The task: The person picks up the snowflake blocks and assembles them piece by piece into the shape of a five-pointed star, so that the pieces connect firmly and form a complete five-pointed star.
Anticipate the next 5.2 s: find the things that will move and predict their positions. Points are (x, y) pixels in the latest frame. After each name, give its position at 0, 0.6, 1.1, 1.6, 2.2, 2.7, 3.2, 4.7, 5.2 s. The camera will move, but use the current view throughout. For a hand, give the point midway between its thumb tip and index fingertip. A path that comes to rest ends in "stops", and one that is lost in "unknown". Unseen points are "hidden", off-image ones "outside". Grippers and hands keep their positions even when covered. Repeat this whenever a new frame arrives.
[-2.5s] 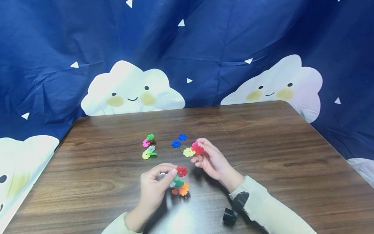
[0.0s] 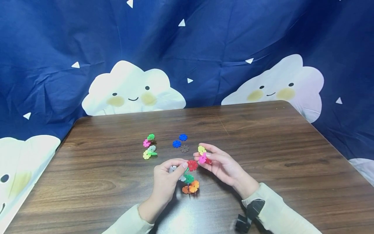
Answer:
multicolored snowflake block chain: (188, 177) (188, 176) (189, 176) (191, 175) (191, 175) (189, 173) (190, 172) (187, 167) (186, 165)
red, pink and yellow snowflake cluster: (203, 155) (204, 153) (205, 154) (206, 154) (205, 156) (203, 154) (202, 154) (193, 145) (193, 144)
left hand: (191, 164) (192, 164) (193, 164) (195, 163) (195, 164) (193, 162) (193, 162) (185, 154) (185, 154)
right hand: (207, 149) (205, 155) (205, 156) (206, 155) (204, 158) (201, 156) (202, 156) (196, 160) (194, 167)

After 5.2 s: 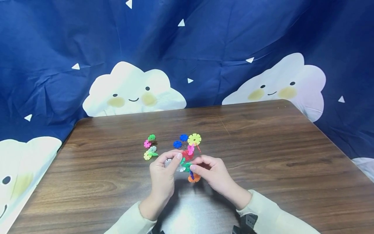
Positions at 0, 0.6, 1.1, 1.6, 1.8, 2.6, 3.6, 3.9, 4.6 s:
multicolored snowflake block chain: (186, 166) (187, 165) (186, 174) (186, 177) (186, 178) (186, 178) (186, 180) stops
red, pink and yellow snowflake cluster: (193, 144) (192, 145) (186, 155) (184, 159) (184, 159) (182, 159) (178, 161) stops
left hand: (185, 154) (185, 157) (190, 152) (194, 158) (194, 159) (192, 158) (187, 161) stops
right hand: (194, 167) (199, 163) (198, 171) (199, 174) (199, 175) (199, 176) (195, 152) (190, 148) (190, 150)

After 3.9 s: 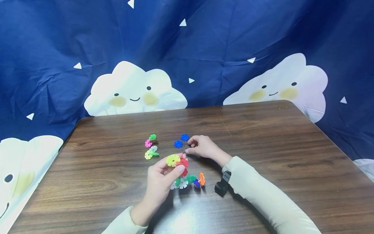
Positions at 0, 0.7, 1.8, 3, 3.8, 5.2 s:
multicolored snowflake block chain: (186, 181) (186, 182) (185, 179) (189, 178) (194, 179) (196, 176)
brown snowflake block: (186, 148) (187, 149) (195, 153) (196, 160) (198, 161) (191, 161)
right hand: (191, 148) (191, 150) (202, 154) (202, 163) (203, 163) (198, 160)

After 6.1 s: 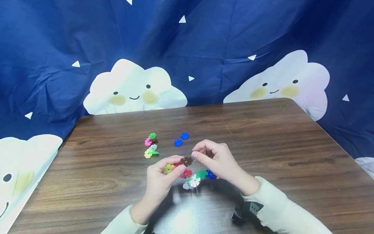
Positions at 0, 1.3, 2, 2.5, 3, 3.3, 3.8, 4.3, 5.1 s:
multicolored snowflake block chain: (195, 178) (189, 190) (188, 189) (186, 188) (187, 187) (188, 184) (190, 183) (193, 183) (193, 182)
red, pink and yellow snowflake cluster: (174, 168) (166, 177) (166, 177) (164, 176) (165, 176) (166, 173) (168, 172) (173, 172) (176, 172)
brown snowflake block: (186, 161) (180, 173) (180, 171) (178, 170) (180, 169) (181, 168) (183, 166) (187, 166) (190, 168)
white, green and yellow snowflake cluster: (151, 151) (151, 151) (150, 151) (164, 137) (195, 128) (203, 135) (208, 145) (203, 156) (201, 158)
left hand: (188, 164) (180, 174) (181, 171) (179, 171) (180, 171) (181, 169) (183, 167) (189, 167) (192, 169)
right hand: (198, 154) (159, 144) (157, 152) (168, 141) (198, 131) (204, 134) (209, 146) (204, 155) (203, 158)

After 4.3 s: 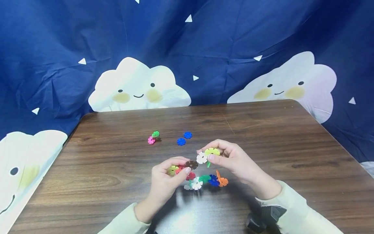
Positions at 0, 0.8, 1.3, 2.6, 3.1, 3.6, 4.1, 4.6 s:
multicolored snowflake block chain: (197, 182) (197, 181) (197, 181) (194, 181) (193, 179) (192, 177) (193, 173) (192, 169)
red, pink and yellow snowflake cluster: (176, 171) (180, 171) (180, 172) (177, 170) (176, 170) (175, 167) (174, 165) (171, 163)
brown snowflake block: (191, 165) (193, 167) (193, 167) (190, 167) (190, 167) (188, 165) (185, 160) (181, 155)
white, green and yellow snowflake cluster: (208, 156) (207, 158) (206, 159) (201, 161) (201, 161) (199, 159) (196, 152) (188, 144)
left hand: (193, 166) (195, 169) (196, 169) (193, 168) (193, 167) (192, 164) (189, 159) (183, 154)
right hand: (208, 155) (207, 157) (204, 157) (199, 158) (200, 158) (198, 157) (205, 148) (222, 138)

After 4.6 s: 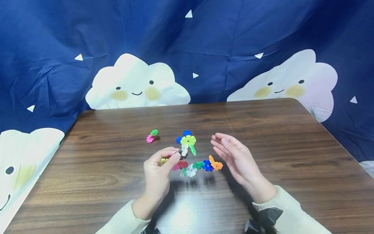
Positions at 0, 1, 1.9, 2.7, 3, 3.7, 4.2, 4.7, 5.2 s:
multicolored snowflake block chain: (192, 169) (192, 167) (195, 166) (196, 173) (197, 173) (196, 173) (193, 173) (195, 177) (196, 178)
red, pink and yellow snowflake cluster: (171, 163) (173, 161) (175, 168) (179, 178) (179, 178) (177, 176) (173, 177) (175, 180) (175, 181)
brown snowflake block: (181, 155) (180, 150) (180, 156) hidden hidden (180, 166) (176, 166) (177, 169) (178, 171)
white, green and yellow snowflake cluster: (188, 144) (181, 136) (180, 143) (175, 157) (175, 157) (172, 156) (167, 157) (168, 160) (168, 161)
right hand: (223, 137) (200, 157) (203, 157) (201, 165) (201, 166) (201, 163) (212, 151) (204, 130) (193, 130)

